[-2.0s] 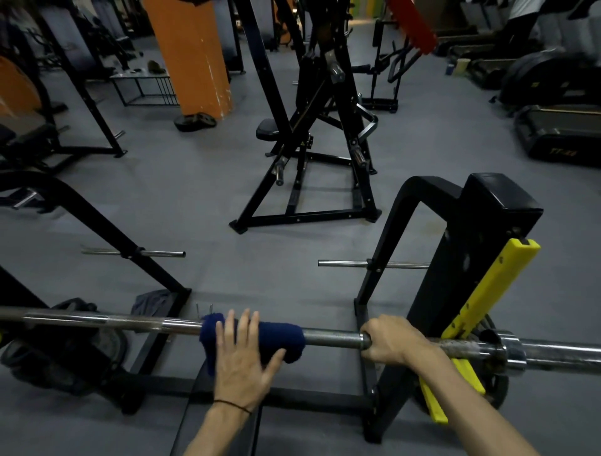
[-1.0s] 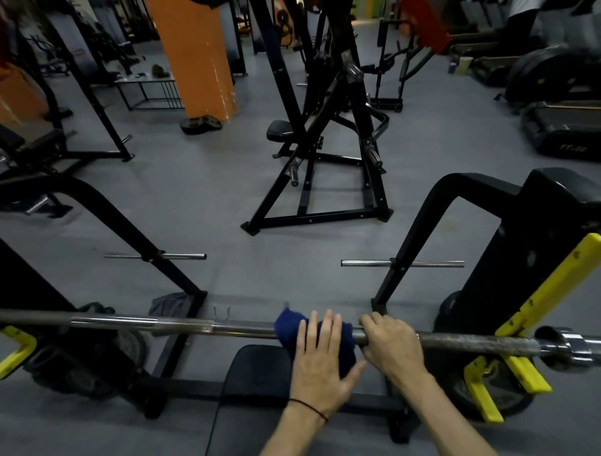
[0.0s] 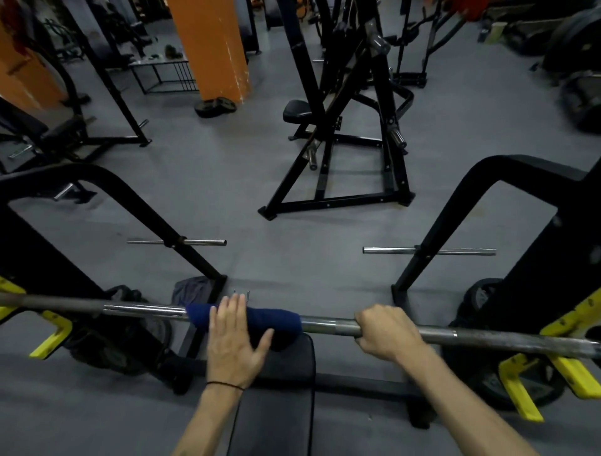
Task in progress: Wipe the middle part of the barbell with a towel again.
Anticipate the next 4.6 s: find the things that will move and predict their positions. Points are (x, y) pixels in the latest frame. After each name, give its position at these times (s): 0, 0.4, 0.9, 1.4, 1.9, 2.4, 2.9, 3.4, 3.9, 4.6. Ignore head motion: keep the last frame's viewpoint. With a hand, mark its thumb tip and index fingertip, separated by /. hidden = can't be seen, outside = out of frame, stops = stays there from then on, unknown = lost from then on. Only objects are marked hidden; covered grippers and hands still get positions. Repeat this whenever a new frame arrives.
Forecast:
dark blue towel: (244, 322) (317, 326) (306, 336) (226, 332) (303, 330) (312, 336) (224, 328) (258, 335) (313, 335) (264, 325)
steel barbell: (218, 316) (212, 316) (213, 316) (206, 317) (213, 317) stops
left hand: (266, 323)/(237, 298) (314, 351)/(301, 309) (348, 356)/(326, 310) (250, 312)/(230, 298) (310, 349)/(292, 306) (355, 361)/(335, 313) (249, 321)/(225, 299) (255, 334)/(236, 302) (317, 358)/(298, 312) (258, 332)/(239, 301)
right hand: (361, 331)/(366, 327) (356, 336)/(357, 317) (363, 335)/(359, 331) (339, 354)/(353, 342) (352, 347)/(348, 323) (359, 350)/(353, 336) (345, 349)/(348, 345) (352, 348)/(350, 331) (368, 344)/(359, 332) (353, 341)/(359, 332)

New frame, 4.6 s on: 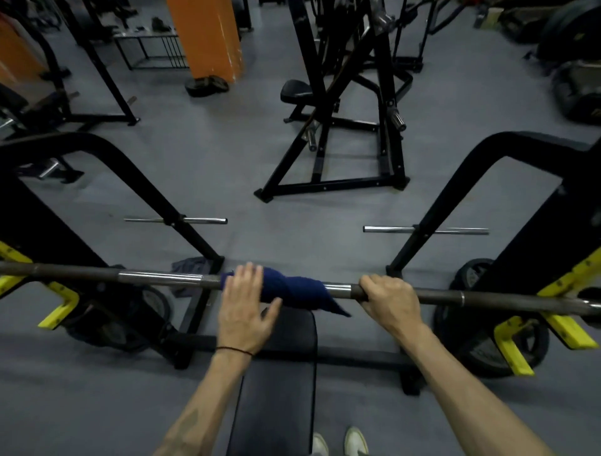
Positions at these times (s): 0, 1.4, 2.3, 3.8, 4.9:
dark blue towel: (282, 291) (253, 291) (338, 297) (253, 288) (317, 291)
left hand: (277, 296)/(257, 268) (289, 288)/(262, 268) (366, 313)/(350, 277) (266, 289)/(237, 269) (313, 315)/(294, 276)
right hand: (366, 306)/(373, 297) (368, 307)/(370, 295) (373, 293)/(373, 289) (369, 310)/(377, 297) (367, 303)/(372, 291)

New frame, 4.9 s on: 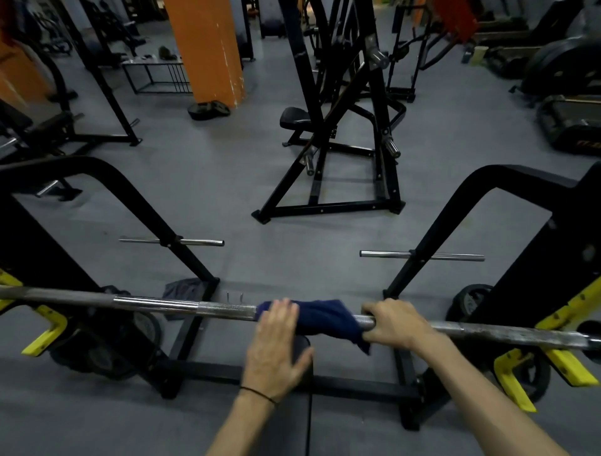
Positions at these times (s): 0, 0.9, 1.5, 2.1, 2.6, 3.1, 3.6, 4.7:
dark blue towel: (313, 321) (319, 330) (325, 341) (325, 336) (302, 334) (248, 326) (254, 319) (268, 316)
left hand: (309, 345)/(290, 304) (377, 350)/(347, 306) (377, 355)/(349, 310) (374, 344)/(346, 304) (370, 342)/(337, 305) (301, 309)/(269, 295) (286, 321)/(252, 300) (280, 334)/(257, 299)
right hand: (364, 332)/(369, 320) (369, 328)/(365, 322) (371, 332)/(367, 324) (373, 334)/(369, 325) (366, 333)/(368, 326) (366, 335)/(369, 325) (365, 336)/(369, 326) (352, 328)/(356, 318)

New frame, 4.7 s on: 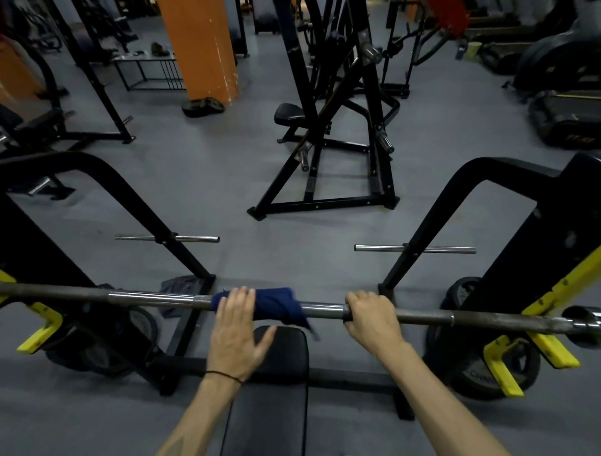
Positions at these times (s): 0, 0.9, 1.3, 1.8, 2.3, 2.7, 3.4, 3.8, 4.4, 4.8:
dark blue towel: (263, 307) (248, 316) (224, 310) (287, 312) (314, 316) (201, 309) (219, 314) (255, 313) (222, 309) (231, 315)
left hand: (274, 324)/(252, 290) (309, 312)/(280, 291) (242, 312)/(217, 288) (280, 328)/(262, 292) (350, 335)/(328, 296) (263, 307)/(231, 291) (248, 304)/(219, 290) (249, 318)/(235, 287) (219, 320)/(210, 287) (276, 330)/(264, 293)
right hand: (345, 318)/(349, 307) (344, 335)/(344, 318) (348, 329)/(346, 314) (351, 331)/(349, 317) (355, 333)/(350, 317) (337, 317)/(343, 312) (337, 325)/(340, 313) (329, 330)/(328, 312) (296, 322)/(291, 310) (280, 307)/(278, 308)

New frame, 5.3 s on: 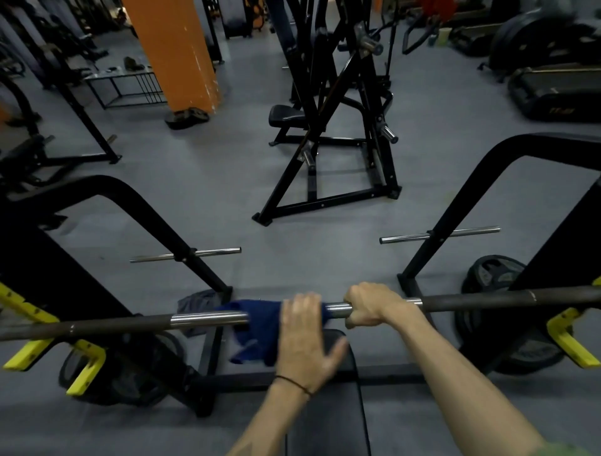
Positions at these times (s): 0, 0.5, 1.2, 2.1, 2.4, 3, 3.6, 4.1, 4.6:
dark blue towel: (273, 326) (223, 328) (300, 331) (235, 312) (312, 331) (260, 333) (257, 326) (229, 326) (218, 321)
left hand: (345, 333)/(316, 297) (276, 326)/(242, 301) (365, 332)/(331, 298) (248, 333)/(223, 303) (370, 337)/(336, 298) (324, 328)/(291, 296) (342, 337)/(308, 299) (289, 323)/(253, 299) (260, 326)/(226, 301)
right hand: (350, 318)/(356, 313) (349, 327)/(350, 313) (354, 317)/(353, 312) (352, 323)/(353, 312) (348, 305)/(349, 311) (344, 329)/(349, 323) (343, 327)/(342, 313) (343, 328)/(346, 315) (344, 315)/(347, 311)

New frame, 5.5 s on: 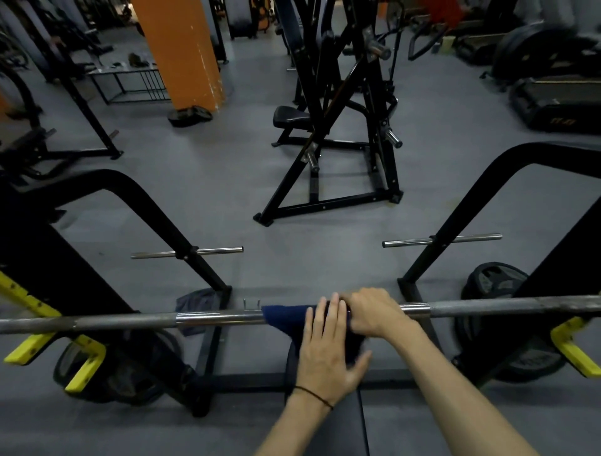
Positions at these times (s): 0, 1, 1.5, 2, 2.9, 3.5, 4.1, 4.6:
dark blue towel: (311, 328) (247, 321) (288, 324) (315, 322) (239, 323) (222, 325) (192, 329) (207, 329)
steel barbell: (302, 315) (302, 314) (302, 312) (302, 313) (289, 313) (287, 313) (287, 313) (291, 315)
left hand: (365, 347)/(338, 302) (276, 325)/(240, 300) (296, 336)/(269, 300) (346, 341)/(321, 299) (247, 342)/(221, 305) (235, 336)/(207, 305) (202, 342)/(177, 308) (195, 338)/(177, 307)
right hand: (346, 315)/(346, 307) (355, 333)/(350, 316) (356, 337)/(358, 319) (361, 329)/(356, 318) (355, 332)/(350, 316) (354, 336)/(351, 317) (335, 336)/(328, 315) (278, 321)/(284, 315)

